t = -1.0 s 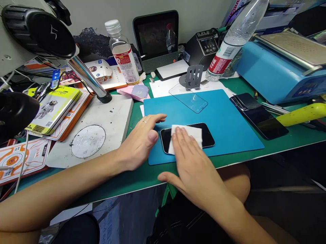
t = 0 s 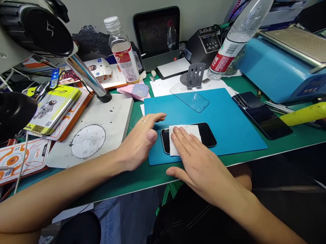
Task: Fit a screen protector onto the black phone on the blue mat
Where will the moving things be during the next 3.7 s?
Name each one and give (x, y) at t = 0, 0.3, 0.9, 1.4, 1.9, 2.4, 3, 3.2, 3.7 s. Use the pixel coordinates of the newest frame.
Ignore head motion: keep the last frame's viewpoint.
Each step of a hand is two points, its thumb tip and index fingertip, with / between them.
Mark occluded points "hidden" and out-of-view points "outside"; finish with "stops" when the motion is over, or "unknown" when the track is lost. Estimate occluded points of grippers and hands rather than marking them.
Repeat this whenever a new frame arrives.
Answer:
white cleaning wipe: (184, 139) (209, 135) (175, 136) (184, 147) (214, 149) (209, 142) (224, 114) (217, 125) (217, 125)
left hand: (154, 131)/(167, 116) (155, 131)/(167, 117) (157, 133)/(169, 118) (154, 133)/(167, 118) (155, 133)/(167, 118) (159, 135)/(169, 119) (176, 159)/(177, 130) (173, 152)/(176, 128) (171, 144)/(172, 123)
right hand: (165, 170)/(171, 133) (190, 155)/(198, 125) (145, 174)/(163, 129) (165, 184)/(170, 144) (197, 170)/(202, 140) (213, 146)/(206, 134) (228, 101)/(225, 105) (211, 99)/(212, 94) (187, 104)/(192, 88)

